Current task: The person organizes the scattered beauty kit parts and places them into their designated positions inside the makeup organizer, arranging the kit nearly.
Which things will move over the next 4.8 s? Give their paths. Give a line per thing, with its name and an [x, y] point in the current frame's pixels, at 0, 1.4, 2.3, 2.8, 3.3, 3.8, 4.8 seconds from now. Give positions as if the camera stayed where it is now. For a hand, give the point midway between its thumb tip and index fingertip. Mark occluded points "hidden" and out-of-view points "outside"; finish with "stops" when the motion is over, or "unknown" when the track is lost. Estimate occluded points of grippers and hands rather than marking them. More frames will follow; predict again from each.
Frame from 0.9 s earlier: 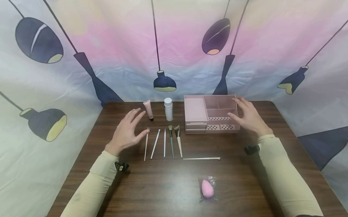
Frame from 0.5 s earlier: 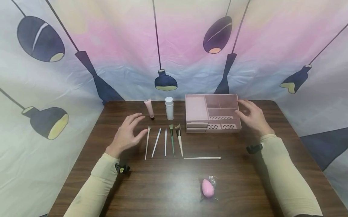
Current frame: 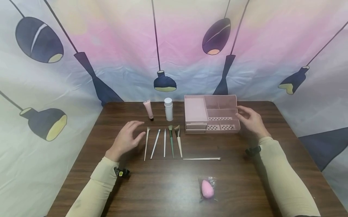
left hand: [139, 128] [140, 131] [142, 136] [142, 136] [148, 137] [161, 135] [177, 133]

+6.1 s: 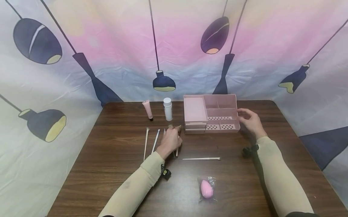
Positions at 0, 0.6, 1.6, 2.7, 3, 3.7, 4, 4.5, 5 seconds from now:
wide makeup brush with cream handle: [178, 140] [175, 129] [179, 115] [185, 108] [186, 107] [188, 108] stops
left hand: [175, 134] [172, 125] [175, 110] [180, 103] [182, 102] [184, 100] [184, 100] [183, 100] [181, 102]

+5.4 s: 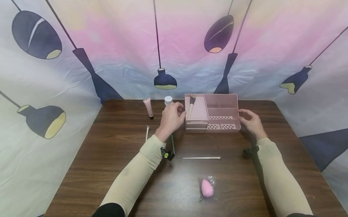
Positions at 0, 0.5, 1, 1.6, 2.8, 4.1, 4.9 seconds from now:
makeup brush with green handle: [172, 142] [172, 142] [172, 142] [173, 142] [172, 139] [175, 124] [180, 114]
left hand: [180, 109] [170, 117] [167, 127] [169, 131] [169, 133] [172, 117] [178, 106]

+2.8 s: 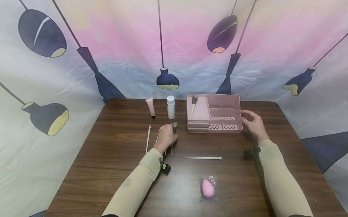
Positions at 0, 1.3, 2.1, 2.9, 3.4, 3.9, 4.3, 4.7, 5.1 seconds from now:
makeup brush with green handle: [173, 138] [177, 124] [182, 113] [186, 109] [189, 107] [192, 106] [194, 103] [196, 109] [196, 109]
left hand: [170, 133] [174, 117] [180, 106] [184, 101] [186, 99] [189, 97] [192, 95] [190, 95] [188, 95]

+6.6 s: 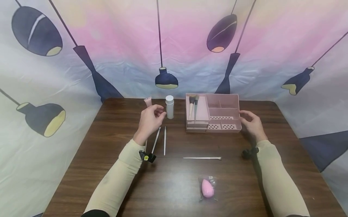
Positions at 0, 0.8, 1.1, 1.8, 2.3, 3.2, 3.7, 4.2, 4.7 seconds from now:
slim ivory makeup brush: [153, 130] [153, 130] [153, 130] [153, 130] [153, 140] [157, 137] [166, 131] [175, 124] [182, 118]
left hand: [159, 111] [147, 120] [144, 124] [143, 132] [143, 133] [145, 128] [153, 122] [162, 115] [171, 108]

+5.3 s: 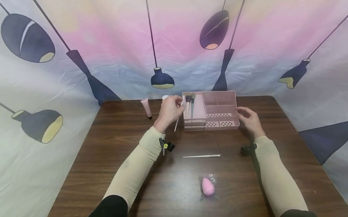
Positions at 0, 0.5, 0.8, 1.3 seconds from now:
slim ivory makeup brush: [179, 114] [185, 112] [188, 109] [194, 106]
left hand: [179, 102] [184, 101] [186, 100] [190, 96]

